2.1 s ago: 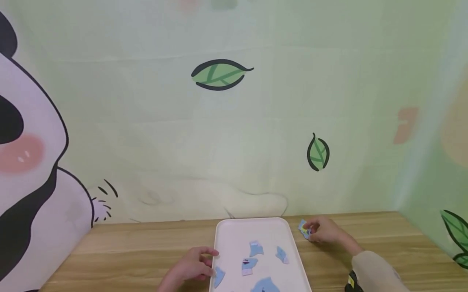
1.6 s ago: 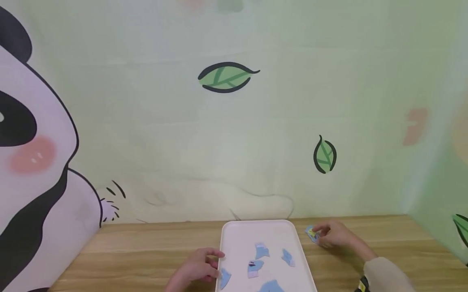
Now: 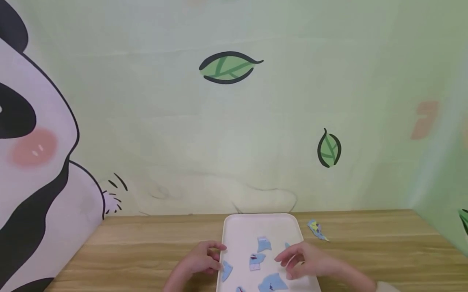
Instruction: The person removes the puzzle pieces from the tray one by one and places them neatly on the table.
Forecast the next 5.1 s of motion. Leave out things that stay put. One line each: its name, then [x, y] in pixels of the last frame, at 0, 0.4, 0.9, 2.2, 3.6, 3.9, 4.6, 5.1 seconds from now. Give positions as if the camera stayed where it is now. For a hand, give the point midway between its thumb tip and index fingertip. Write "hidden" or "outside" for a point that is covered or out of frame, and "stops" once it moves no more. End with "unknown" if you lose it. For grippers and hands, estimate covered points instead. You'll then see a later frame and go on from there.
large blue puzzle piece with dark mark: [273, 283] [273, 283] [273, 283] [273, 282] [311, 242] [317, 240] [323, 248] [323, 247]
right hand: [276, 258] [271, 265] [270, 269] [274, 272] [304, 236] [311, 234] [317, 240] [316, 241]

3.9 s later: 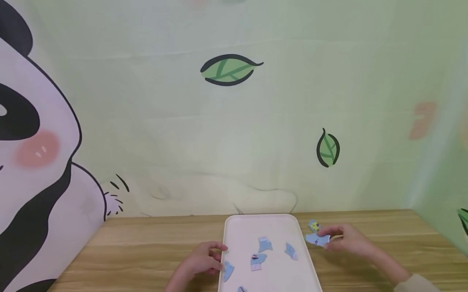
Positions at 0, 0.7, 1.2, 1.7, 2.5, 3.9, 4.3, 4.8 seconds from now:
large blue puzzle piece with dark mark: [317, 239] [324, 247] stops
right hand: [311, 233] [317, 240] [317, 241] [320, 242] [310, 234] [283, 239] [281, 241] [281, 242]

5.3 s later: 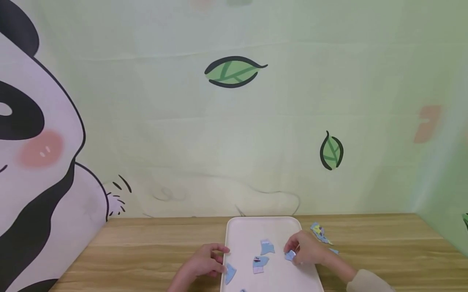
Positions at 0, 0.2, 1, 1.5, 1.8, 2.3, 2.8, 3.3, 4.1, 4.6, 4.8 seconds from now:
narrow blue puzzle piece with lilac tip: [290, 255] [290, 255] [316, 251] [331, 261] [333, 267] [331, 268] [332, 269] stops
right hand: [284, 249] [283, 249] [306, 243] [320, 251] [321, 257] [320, 258] [322, 260] [322, 261] [300, 251] [267, 263] [255, 270]

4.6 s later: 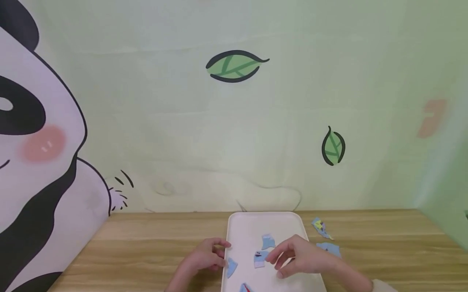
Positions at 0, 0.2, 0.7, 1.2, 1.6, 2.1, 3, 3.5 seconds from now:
blue puzzle piece with red stripe: [246, 288] [246, 288] [246, 288] [246, 288] [246, 288] [246, 288] [263, 274] [293, 244]
right hand: [268, 258] [255, 265] [242, 270] [242, 276] [239, 277] [238, 280] [257, 265] [284, 236]

